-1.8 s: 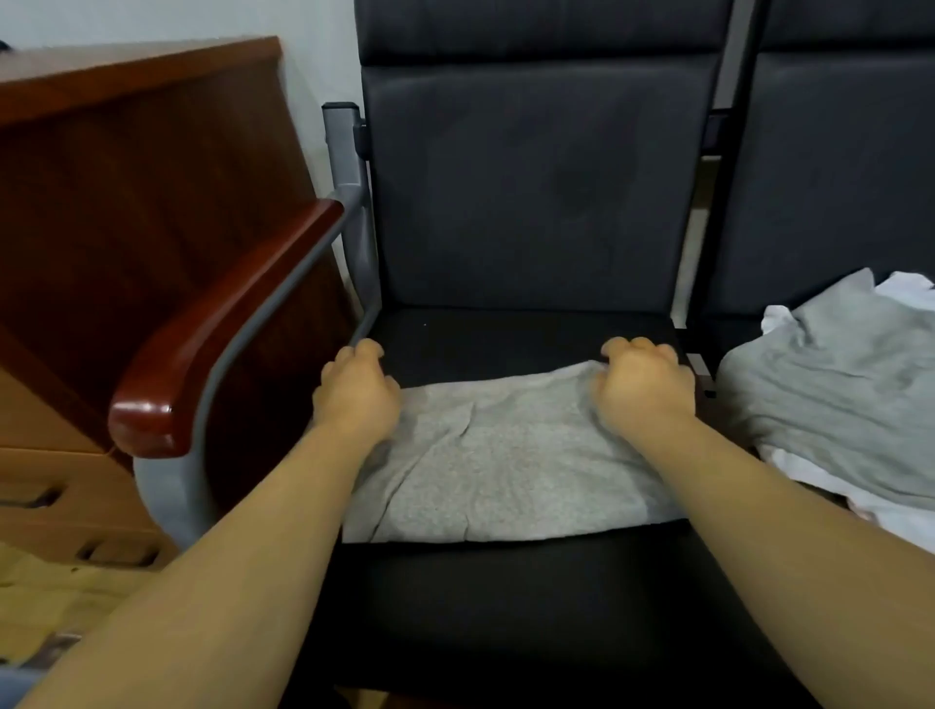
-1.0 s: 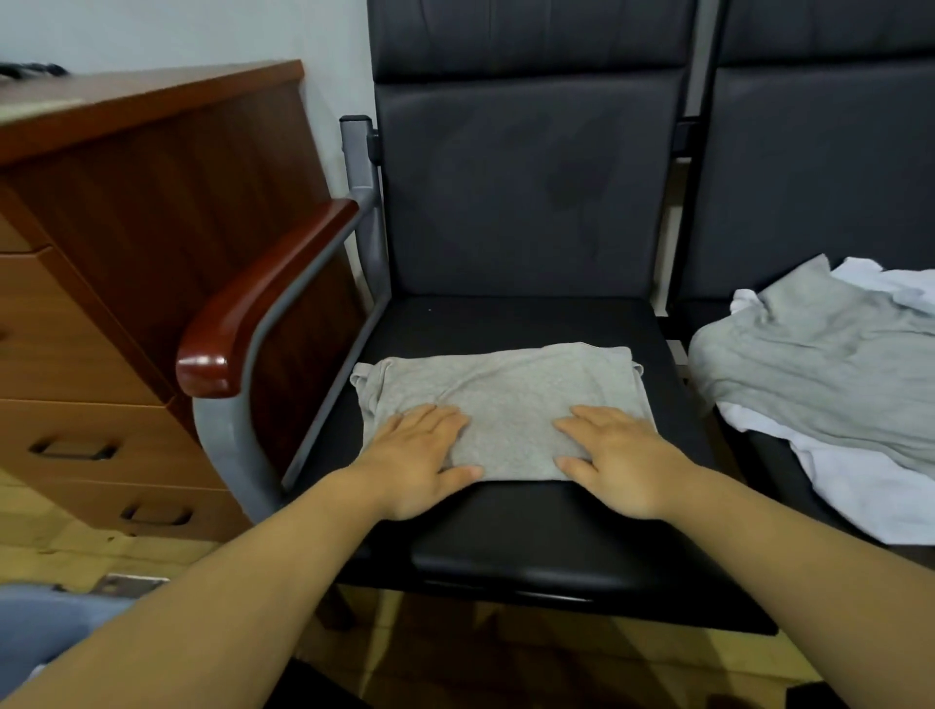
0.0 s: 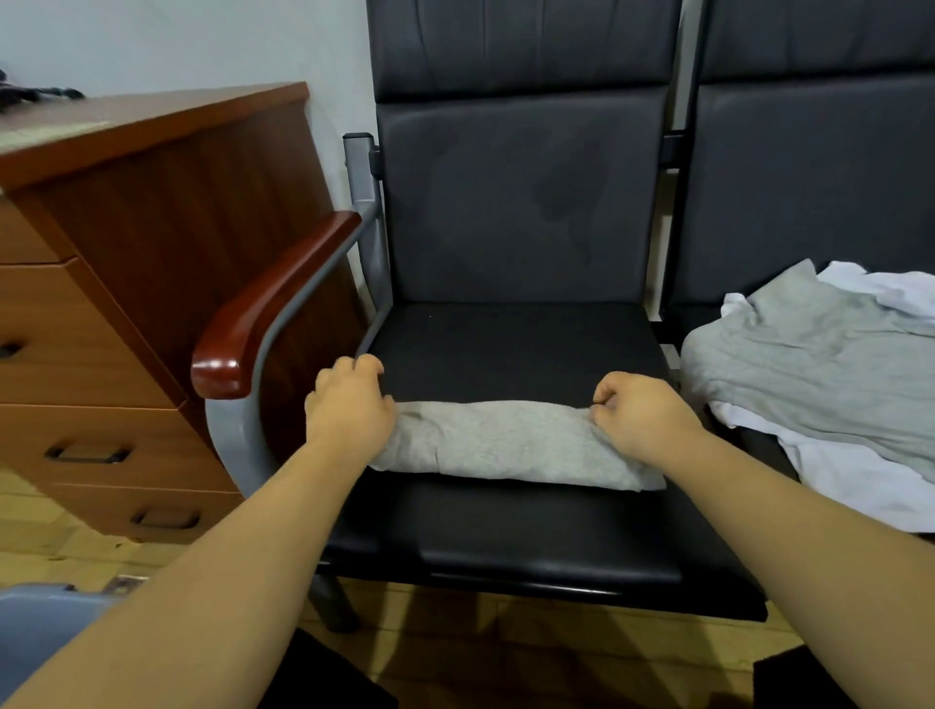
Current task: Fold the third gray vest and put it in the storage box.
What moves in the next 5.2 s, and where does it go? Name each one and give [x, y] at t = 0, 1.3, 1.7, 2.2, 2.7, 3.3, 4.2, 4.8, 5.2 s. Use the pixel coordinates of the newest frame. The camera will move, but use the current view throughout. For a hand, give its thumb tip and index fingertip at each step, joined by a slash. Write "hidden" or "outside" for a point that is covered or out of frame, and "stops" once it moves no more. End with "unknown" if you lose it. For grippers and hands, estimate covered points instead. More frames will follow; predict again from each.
gray vest: [508, 441] [515, 461] [504, 431] [534, 307] [538, 424] [533, 443] outside outside outside
left hand: [385, 396]/[378, 373] [488, 391]/[472, 368] [479, 378]/[504, 330] [502, 252]/[522, 247] [510, 447]/[508, 457] [509, 436]/[491, 425] outside outside outside
right hand: [597, 407]/[596, 407] [530, 410]/[523, 401] [528, 427]/[519, 390] [548, 298]/[568, 270] [569, 472]/[556, 464] [541, 420]/[547, 405] [13, 654]/outside [185, 695]/[174, 707] [172, 696]/[178, 695]

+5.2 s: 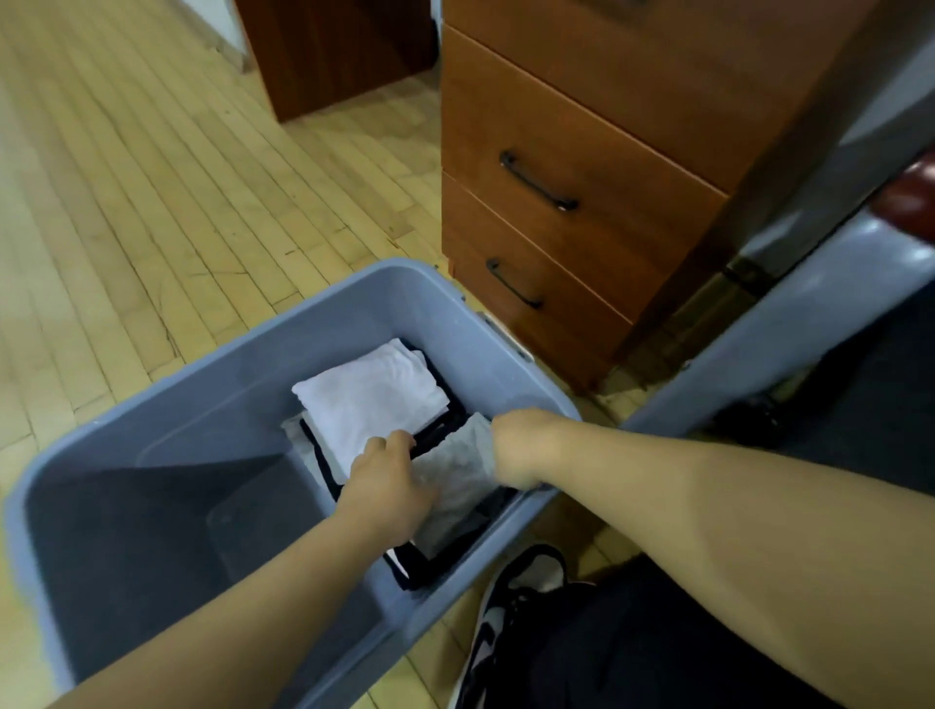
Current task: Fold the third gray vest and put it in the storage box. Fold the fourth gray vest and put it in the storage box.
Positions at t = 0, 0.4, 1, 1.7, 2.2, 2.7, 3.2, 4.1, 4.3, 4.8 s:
gray vest: [457, 477] [529, 595] hidden hidden hidden hidden hidden hidden hidden hidden
left hand: [428, 482]/[411, 442] [738, 482]/[737, 383] outside outside outside unknown
right hand: [515, 464]/[513, 463] [775, 505]/[750, 423] outside outside unknown

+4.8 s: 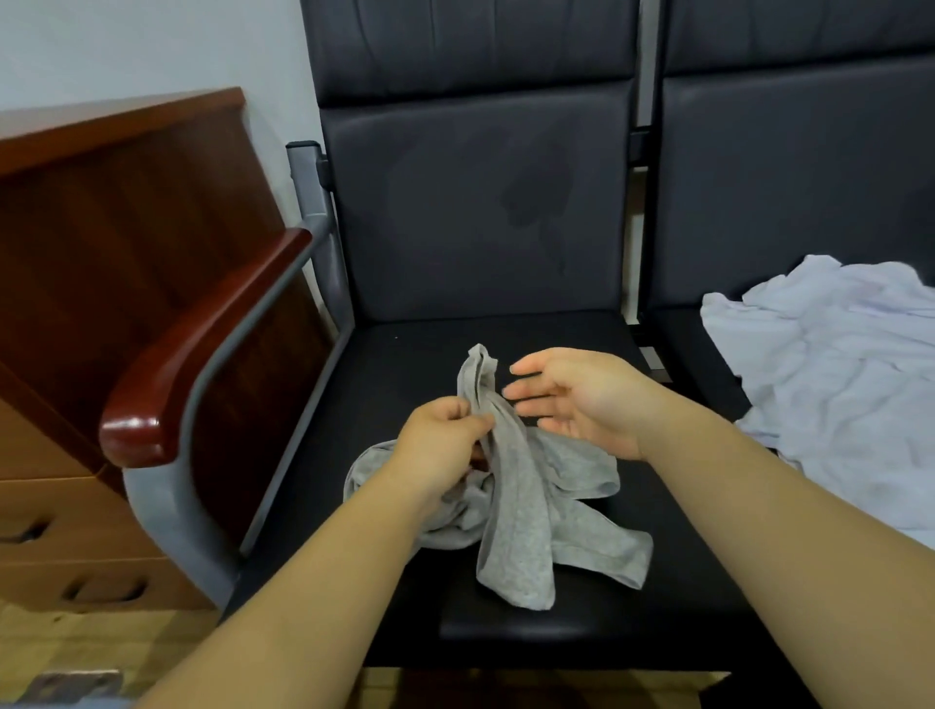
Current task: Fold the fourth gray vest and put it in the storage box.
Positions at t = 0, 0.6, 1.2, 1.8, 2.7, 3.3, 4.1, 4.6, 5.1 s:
gray vest: [508, 490] [490, 463] [522, 472] [477, 473] [533, 322] [602, 247] [568, 172] [559, 224] [536, 282]
left hand: [488, 416]/[482, 435] [453, 387]/[453, 354] [557, 457]/[558, 393] [471, 376]/[484, 379] outside [408, 43]/[355, 10] outside [393, 114]/[427, 60] [379, 120]/[406, 96]
right hand: [528, 380]/[507, 371] [529, 409]/[523, 402] [544, 397]/[537, 397] [537, 492]/[545, 485] [686, 137]/[681, 87] outside outside outside [663, 110]/[686, 88]

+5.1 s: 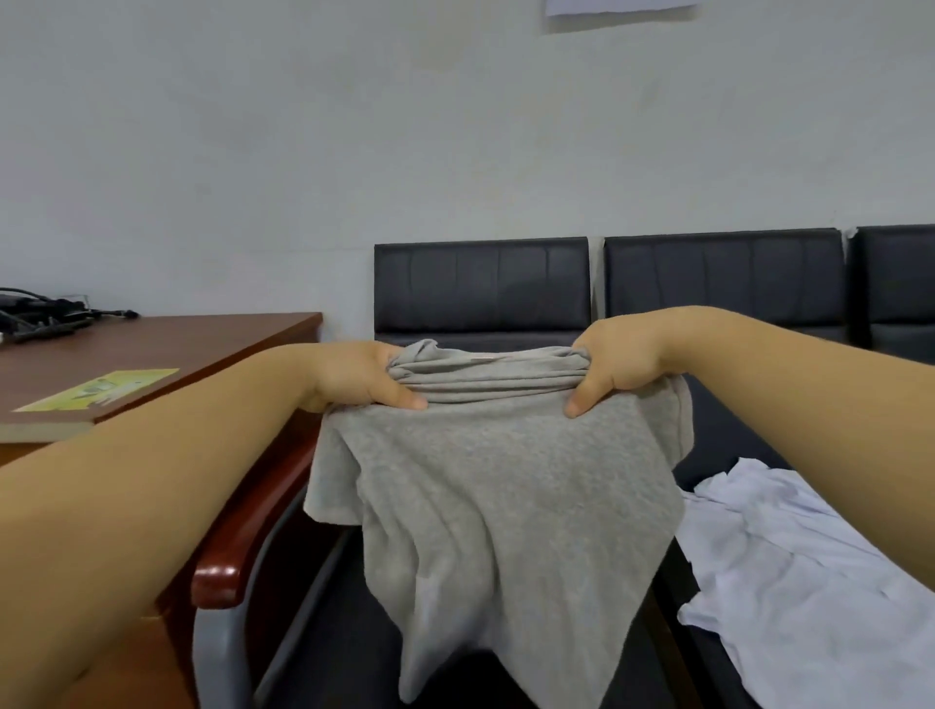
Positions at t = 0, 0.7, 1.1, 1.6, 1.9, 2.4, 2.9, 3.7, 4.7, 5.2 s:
gray vest: [504, 497] [473, 387] [489, 576] [501, 683] [491, 674] [467, 708] [455, 671] [477, 641] [486, 647] [486, 641]
left hand: [427, 408]/[441, 391] [414, 362]/[406, 353] [474, 680]/[467, 665] outside [400, 687]/[386, 674] [333, 690]/[325, 697] [350, 687]/[329, 678] [437, 533]/[410, 523] [383, 510]/[380, 507] [414, 506]/[399, 499]
right hand: [565, 417]/[584, 396] [570, 359]/[575, 347] [556, 688]/[569, 656] outside outside [472, 693]/[473, 633] [442, 678]/[457, 626] [471, 527]/[484, 505] [504, 511]/[528, 501] [512, 515]/[543, 501]

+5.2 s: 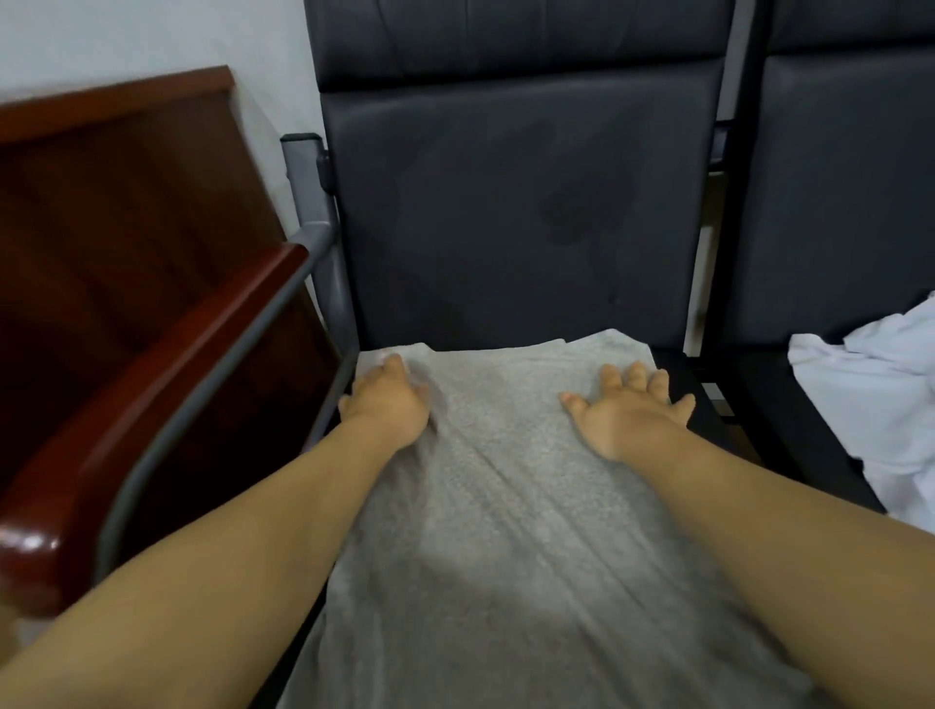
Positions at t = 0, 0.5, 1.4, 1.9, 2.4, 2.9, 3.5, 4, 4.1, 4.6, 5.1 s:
gray vest: [514, 512] [514, 512] [525, 540] [542, 664] [538, 599] [536, 561] [536, 561] [534, 569] [531, 609] [517, 632] [517, 554]
left hand: [418, 381]/[396, 370] [374, 663]/[337, 601] outside outside outside [407, 476]/[413, 474] outside/[483, 707] outside outside [266, 640]/[274, 687] [361, 556]/[368, 510]
right hand: [568, 392]/[610, 368] [612, 694]/[611, 588] outside outside outside [685, 443]/[615, 467] outside/[626, 690] [706, 701]/outside outside [665, 648]/[676, 650] [610, 538]/[633, 518]

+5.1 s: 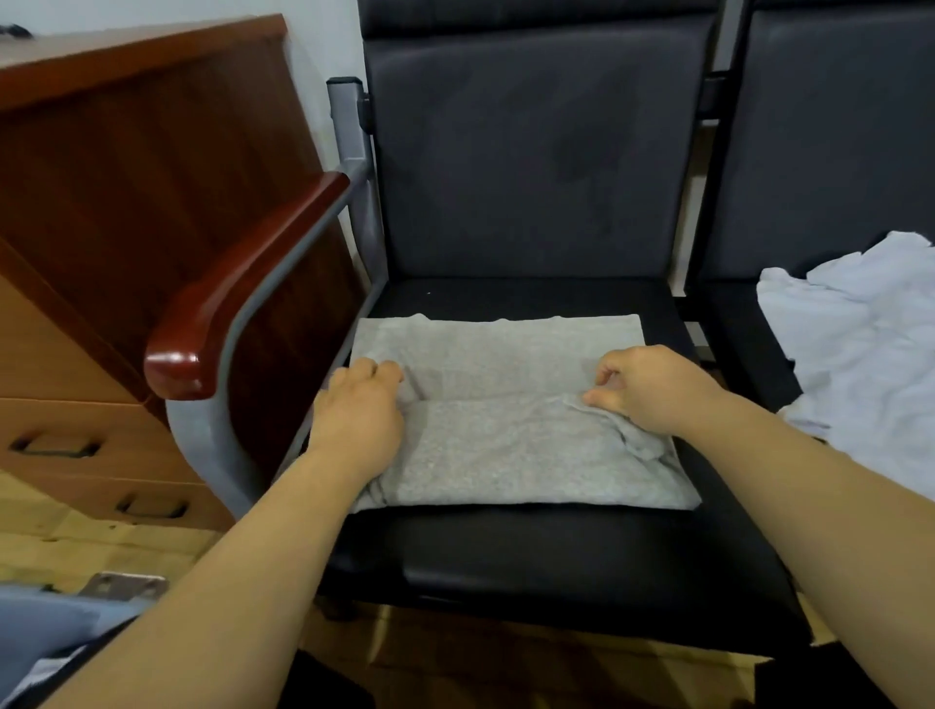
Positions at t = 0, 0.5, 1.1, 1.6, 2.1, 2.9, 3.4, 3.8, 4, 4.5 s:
gray vest: [508, 412] [508, 409] [499, 414] [502, 419] [512, 464] [519, 415] [512, 414] [541, 457] [548, 463] [556, 469]
left hand: [391, 402]/[396, 375] [431, 452]/[425, 427] [437, 483]/[416, 408] [383, 474]/[422, 448] [345, 413]/[360, 415] [391, 362]/[390, 367] [447, 386]/[424, 357] [520, 424]/[510, 424] [518, 453]/[518, 412] [521, 599]/[541, 584]
right hand: [579, 397]/[599, 388] [666, 416]/[658, 387] [571, 510]/[562, 430] [624, 472]/[619, 489] [661, 424]/[700, 440] [614, 364]/[636, 378] [582, 399]/[583, 388] [599, 486]/[603, 506] [563, 525]/[556, 536] [569, 642]/[552, 545]

